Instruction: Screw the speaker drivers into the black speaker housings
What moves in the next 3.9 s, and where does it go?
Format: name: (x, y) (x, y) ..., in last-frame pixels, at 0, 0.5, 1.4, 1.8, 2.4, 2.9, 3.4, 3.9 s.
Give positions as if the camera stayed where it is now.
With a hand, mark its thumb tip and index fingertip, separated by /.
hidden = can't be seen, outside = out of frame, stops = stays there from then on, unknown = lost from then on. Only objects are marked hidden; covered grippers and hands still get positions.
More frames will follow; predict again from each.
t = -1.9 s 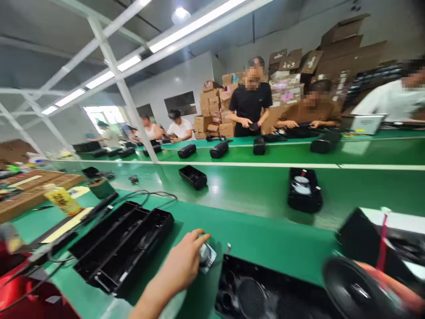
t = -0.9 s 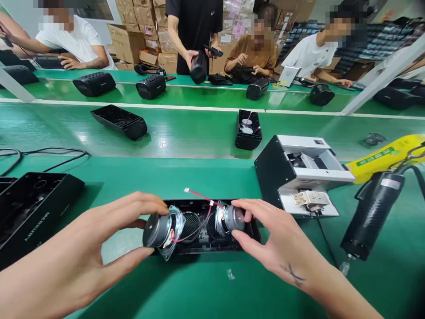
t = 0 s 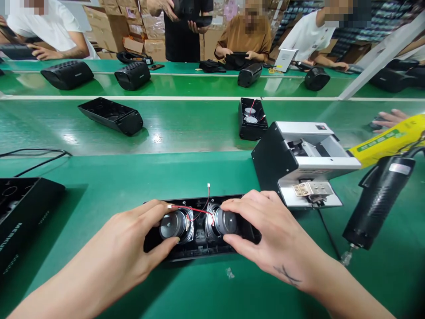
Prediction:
round speaker driver with red wire: (177, 225) (182, 225) (183, 227) (183, 223) (183, 223) (184, 223) (193, 220) (193, 220)
round speaker driver with red wire: (222, 221) (219, 224) (221, 227) (220, 226) (220, 227) (219, 226) (216, 225) (241, 243)
black speaker housing: (201, 229) (201, 229) (201, 229) (201, 229) (201, 229) (201, 229) (201, 229) (210, 224)
left hand: (178, 235)/(177, 223) (183, 241)/(182, 222) (189, 229)/(185, 217) (190, 231)/(184, 220) (189, 232)/(183, 219) (189, 232)/(184, 219) (163, 251)/(171, 219) (211, 270)/(217, 220)
right hand: (227, 233)/(223, 215) (218, 235)/(211, 220) (225, 232)/(217, 217) (223, 234)/(215, 218) (221, 235)/(214, 219) (219, 235)/(212, 220) (219, 232)/(211, 217) (385, 186)/(387, 179)

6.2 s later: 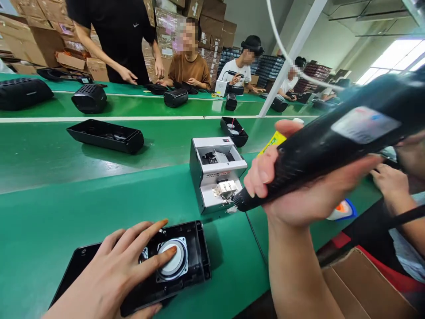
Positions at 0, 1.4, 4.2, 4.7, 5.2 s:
black speaker housing: (136, 273) (146, 269) (161, 266) stops
left hand: (147, 286)/(175, 251) (158, 289)/(176, 252) (153, 296)/(177, 262) (148, 306)/(178, 262) (150, 310)/(177, 260)

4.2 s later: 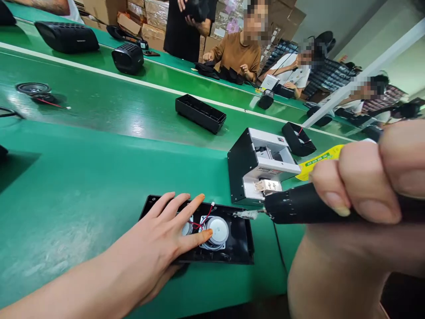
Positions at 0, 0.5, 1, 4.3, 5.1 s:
black electric screwdriver: hidden (267, 156) (255, 154) hidden hidden
left hand: (184, 252)/(213, 233) (181, 258)/(213, 233) (182, 261)/(212, 231) (194, 219)/(190, 224) (194, 235)/(200, 208)

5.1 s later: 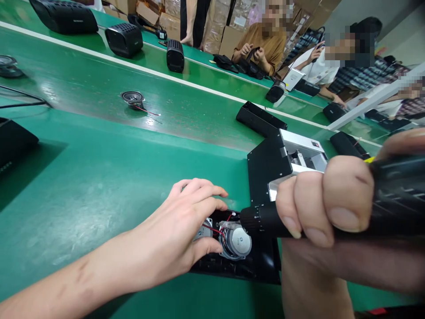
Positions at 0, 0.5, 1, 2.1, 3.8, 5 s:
black speaker housing: (224, 244) (223, 242) (224, 241) (224, 237) hidden (213, 230)
black electric screwdriver: hidden (321, 194) hidden (341, 194) hidden outside
left hand: (219, 243)/(228, 215) (215, 290)/(223, 246) (213, 290)/(236, 236) (215, 273)/(234, 238) unknown

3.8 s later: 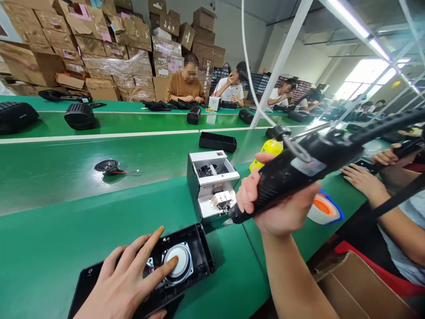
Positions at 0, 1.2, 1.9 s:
black electric screwdriver: (292, 170) (229, 215) (226, 225)
right hand: (331, 179)/(258, 158) (257, 218)/(202, 207) (242, 247)/(191, 228)

